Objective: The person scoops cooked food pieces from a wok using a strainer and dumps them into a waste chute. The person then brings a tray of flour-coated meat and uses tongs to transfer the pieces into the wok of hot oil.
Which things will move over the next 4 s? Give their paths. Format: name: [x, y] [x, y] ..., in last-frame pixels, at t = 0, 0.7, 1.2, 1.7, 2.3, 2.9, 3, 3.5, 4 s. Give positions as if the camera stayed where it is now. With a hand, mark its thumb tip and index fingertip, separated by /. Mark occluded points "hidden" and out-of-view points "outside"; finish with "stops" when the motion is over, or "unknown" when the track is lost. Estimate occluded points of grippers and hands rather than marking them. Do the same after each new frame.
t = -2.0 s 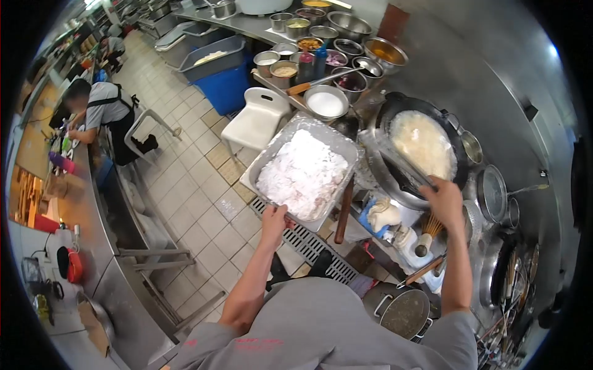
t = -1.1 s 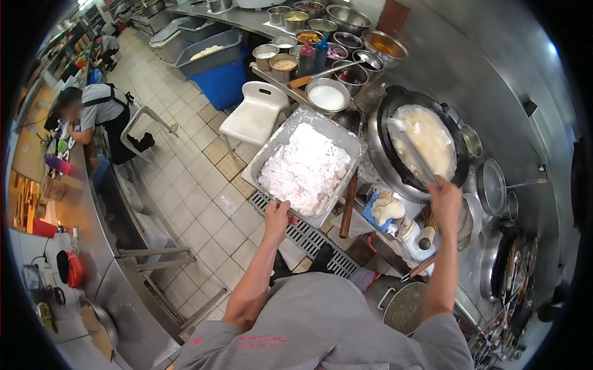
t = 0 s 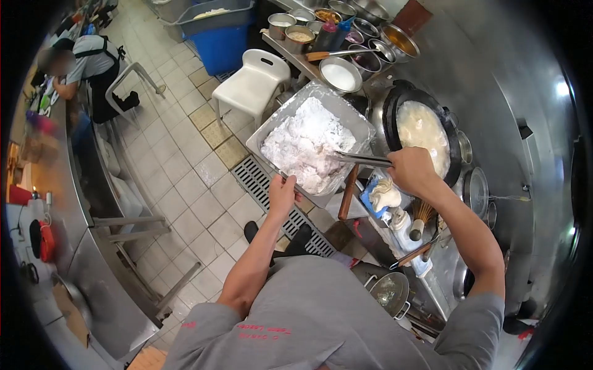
metal tongs: [361, 159] [444, 137] [400, 165] [427, 170] [446, 175] [354, 161] [376, 156] [458, 171] [468, 166]
flour-coated meat piece: [326, 155] [424, 121] hidden hidden hidden hidden hidden hidden hidden
right hand: [395, 169]/[399, 166] [461, 155]/[464, 155] [424, 182]/[424, 181] [440, 194]/[441, 193] [452, 206]/[454, 203] [378, 188]/[384, 184] [401, 186]/[406, 180] [464, 192]/[467, 192] [471, 183]/[473, 186]

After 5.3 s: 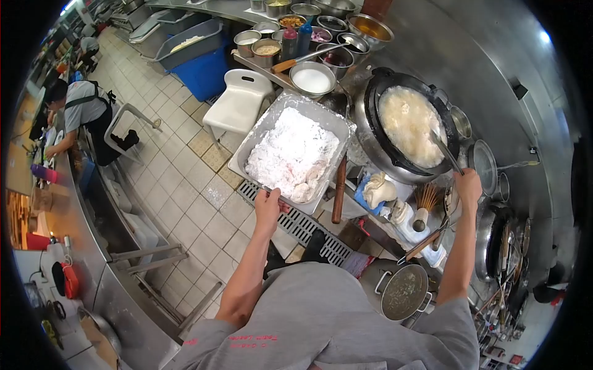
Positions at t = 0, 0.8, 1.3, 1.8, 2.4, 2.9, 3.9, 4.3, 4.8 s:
metal tongs: [447, 153] [324, 157] [404, 124] [436, 126] [343, 149] [442, 119] [435, 133] [388, 156] [344, 162]
right hand: [457, 172]/[463, 171] [358, 165]/[360, 166] [429, 155]/[433, 147] [446, 150]/[452, 151] [370, 167]/[376, 165] [448, 145]/[454, 147] [445, 158]/[451, 156] [412, 177]/[418, 168] [373, 182]/[379, 179]

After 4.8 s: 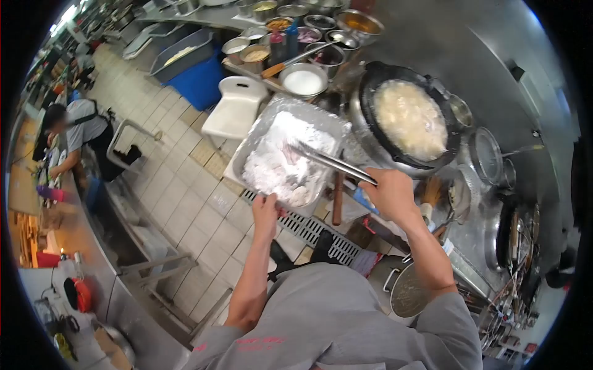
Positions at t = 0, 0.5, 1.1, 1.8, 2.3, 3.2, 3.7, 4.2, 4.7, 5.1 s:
metal tongs: [335, 164] [429, 155] [322, 187] [394, 145] [418, 144] [326, 176] [434, 158] [450, 157] [375, 163] [292, 174]
flour-coated meat piece: [292, 154] [410, 138] hidden hidden hidden hidden hidden hidden hidden hidden
flour-coated meat piece: hidden hidden hidden hidden hidden [291, 165] [409, 123] [430, 147] [410, 142] hidden
right hand: [366, 183]/[373, 178] [445, 177]/[450, 175] [354, 200]/[360, 192] [416, 173]/[421, 166] [437, 172]/[443, 165] [349, 196]/[354, 186] [446, 183]/[449, 179] [467, 179]/[471, 178] [403, 188]/[409, 172] [321, 191]/[324, 178]

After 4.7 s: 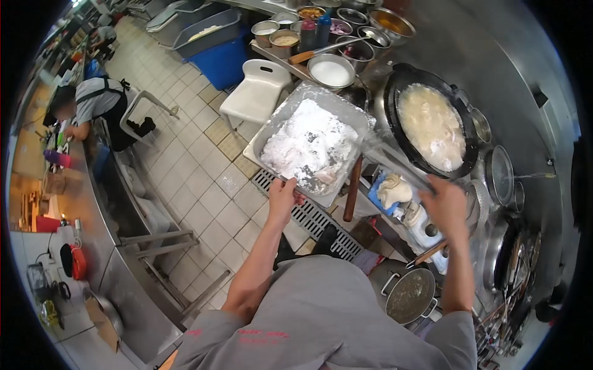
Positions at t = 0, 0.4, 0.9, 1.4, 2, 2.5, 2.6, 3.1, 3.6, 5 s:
metal tongs: [398, 164] [312, 164] [452, 123] [427, 122] [330, 144] [463, 129] [470, 125] [321, 157] [422, 126] [430, 118]
flour-coated meat piece: hidden [273, 149] [438, 89] hidden hidden hidden hidden hidden hidden hidden
flour-coated meat piece: hidden hidden hidden hidden [295, 124] [450, 115] hidden hidden hidden hidden
right hand: [423, 193]/[429, 178] [340, 184]/[344, 172] [460, 151]/[465, 153] [443, 149]/[448, 143] [355, 163]/[362, 158] [471, 151]/[477, 150] [472, 150]/[478, 149] [351, 179]/[356, 173] [444, 162]/[450, 155] [450, 143]/[455, 141]

